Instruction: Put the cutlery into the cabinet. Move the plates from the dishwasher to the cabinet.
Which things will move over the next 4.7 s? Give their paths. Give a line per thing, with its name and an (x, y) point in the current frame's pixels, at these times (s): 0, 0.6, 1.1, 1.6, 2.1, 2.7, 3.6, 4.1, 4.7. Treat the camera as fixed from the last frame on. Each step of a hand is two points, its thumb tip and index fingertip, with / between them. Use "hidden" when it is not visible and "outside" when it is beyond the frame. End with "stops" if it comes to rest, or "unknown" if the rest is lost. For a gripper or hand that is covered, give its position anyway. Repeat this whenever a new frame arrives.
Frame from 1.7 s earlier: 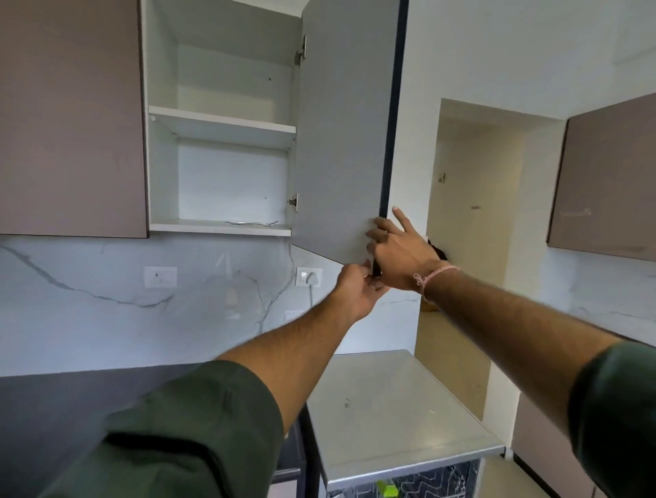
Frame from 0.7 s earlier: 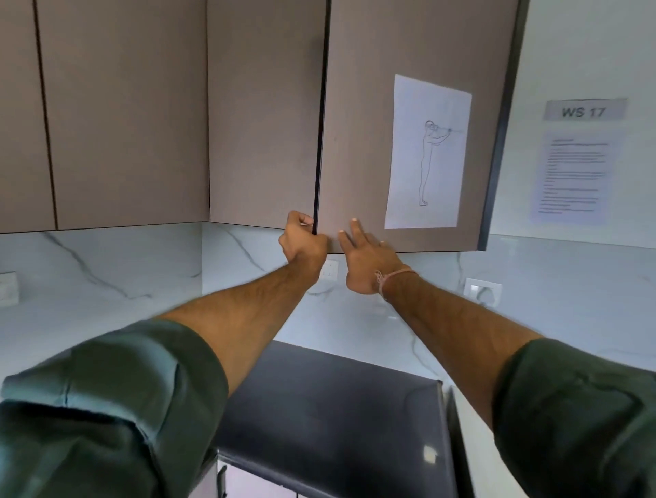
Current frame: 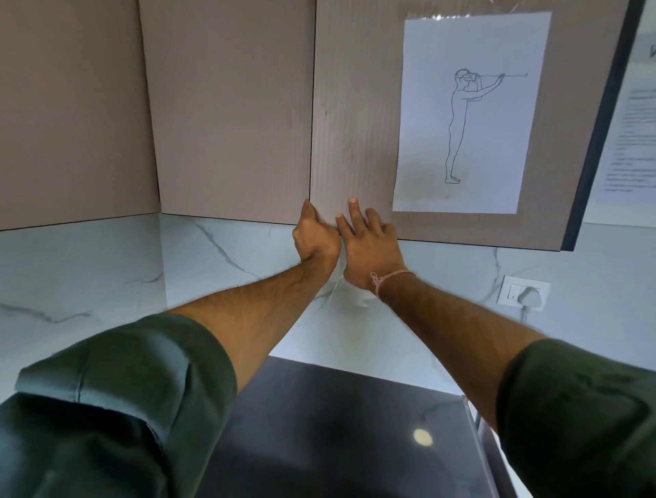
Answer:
cabinet door with taped drawing: (456, 118) (455, 151) stops
plain brown cabinet door: (231, 108) (231, 108) (231, 108) (231, 108) (231, 108) (231, 108) (197, 129) (420, 65) outside
left hand: (315, 208)/(315, 214) (341, 229)/(309, 209) (425, 313)/(397, 284) outside (562, 477)/(516, 436) (310, 243)/(310, 243) (275, 233)/(268, 225) (342, 214)/(337, 221) (477, 276)/(411, 226)
right hand: (338, 263)/(340, 214) (350, 265)/(350, 222) (425, 334)/(426, 300) outside outside/(634, 430) (390, 265)/(385, 235) (349, 246)/(336, 218) (393, 76)/(369, 111) (489, 182)/(500, 157)

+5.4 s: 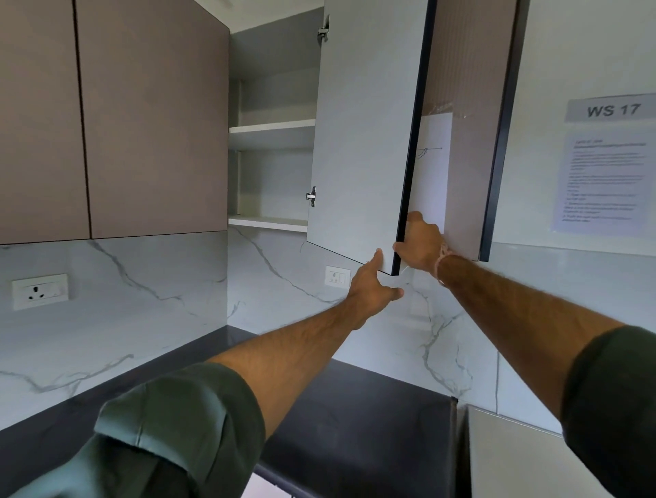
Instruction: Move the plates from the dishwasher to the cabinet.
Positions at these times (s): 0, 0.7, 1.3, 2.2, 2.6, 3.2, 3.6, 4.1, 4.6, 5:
plain brown cabinet door: (366, 128) (385, 145) stops
green plate: hidden outside outside outside outside outside outside outside (325, 411) (256, 285)
white plate: hidden outside outside outside outside outside outside outside (347, 392) (263, 259)
left hand: (402, 289)/(376, 251) (487, 454)/(477, 431) outside outside outside outside outside outside (293, 381)/(298, 386) (224, 270)/(228, 273)
right hand: (397, 244)/(407, 220) (501, 426)/(505, 410) outside outside outside outside outside outside (369, 424)/(376, 425) (282, 273)/(286, 271)

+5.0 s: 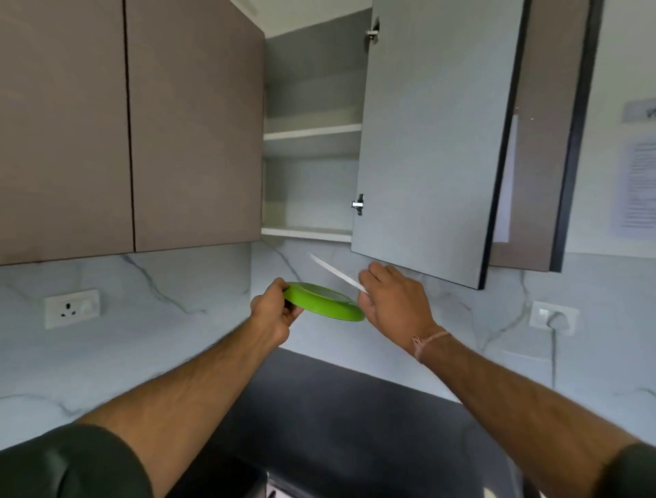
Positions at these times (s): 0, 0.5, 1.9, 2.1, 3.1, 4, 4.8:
green plate: (324, 302) (302, 234) (323, 219) (335, 225) (340, 228) stops
white plate: (338, 273) (296, 186) (324, 229) (324, 229) hidden hidden hidden
left hand: (288, 285)/(292, 288) (272, 226)/(277, 225) (300, 213)/(303, 212) (312, 219)/(314, 220) (321, 229)/(319, 229) (317, 234)/(315, 232) (370, 346)/(365, 325)
right hand: (367, 290)/(368, 287) (318, 192)/(318, 188) (331, 232)/(342, 206) (330, 233)/(329, 214) (329, 225)/(336, 228) (325, 237)/(331, 226) (412, 351)/(422, 330)

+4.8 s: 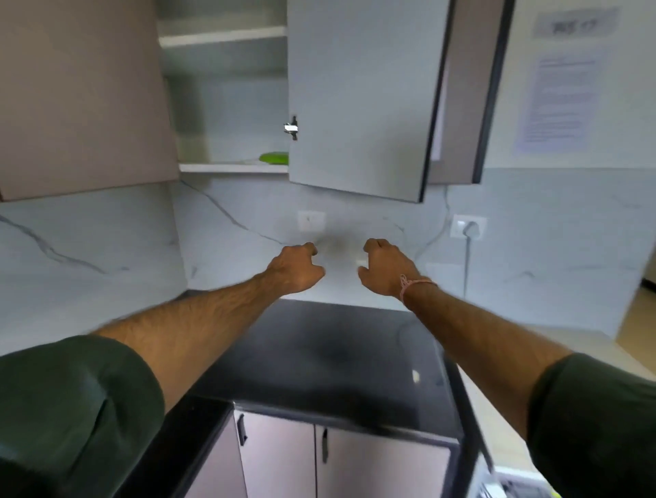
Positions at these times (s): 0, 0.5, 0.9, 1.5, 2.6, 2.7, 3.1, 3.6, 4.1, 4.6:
gray speckled plate: hidden outside outside outside outside outside outside outside outside (484, 491)
white plate: hidden hidden hidden outside outside outside outside outside outside (553, 486)
left hand: (322, 269)/(314, 250) (464, 440)/(452, 419) outside outside outside outside outside outside outside (448, 468)/(456, 468)
right hand: (361, 267)/(368, 247) (553, 461)/(555, 435) outside outside outside outside outside outside outside outside

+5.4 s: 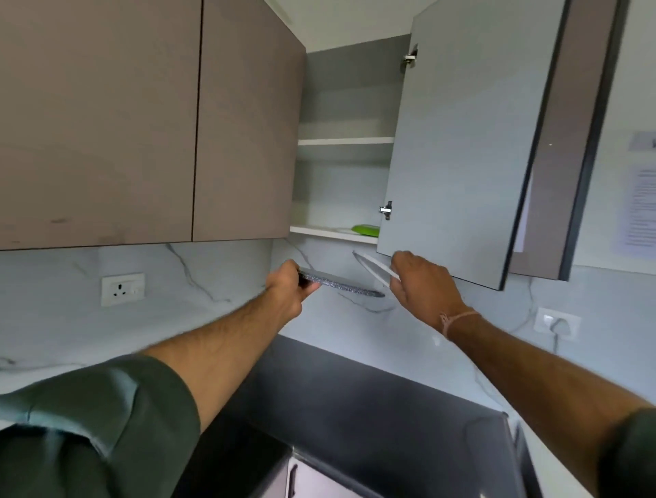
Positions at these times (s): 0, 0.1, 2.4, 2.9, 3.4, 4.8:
gray speckled plate: (340, 282) (332, 262) hidden hidden (306, 225) (306, 225)
white plate: (376, 268) (361, 246) (312, 221) (323, 225) stops
left hand: (300, 271)/(308, 269) (293, 251)/(303, 246) unknown
right hand: (393, 278)/(397, 271) (378, 253)/(380, 245) (313, 224)/(317, 217) (323, 227)/(322, 220) (334, 224)/(338, 220) (427, 348)/(433, 330)

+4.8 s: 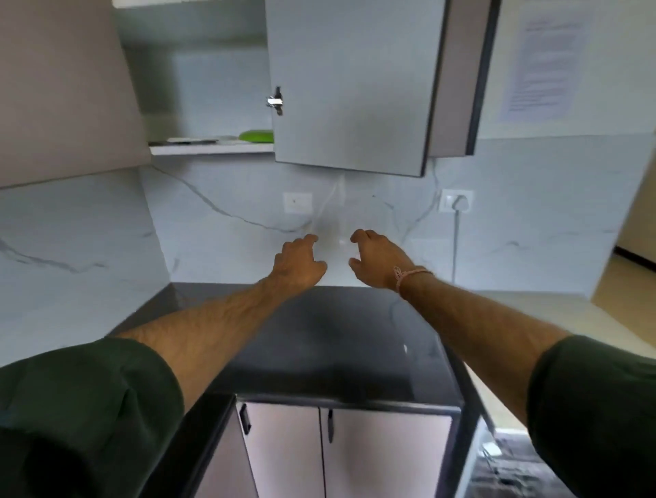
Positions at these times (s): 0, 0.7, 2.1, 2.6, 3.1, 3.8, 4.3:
beige plate: hidden hidden outside outside outside (351, 294) (224, 139)
left hand: (324, 263)/(314, 237) (536, 446)/(528, 430) outside outside (554, 479)/(546, 482) (323, 285)/(328, 281) (204, 137)/(196, 128)
right hand: (352, 258)/(354, 237) (603, 454)/(597, 430) unknown

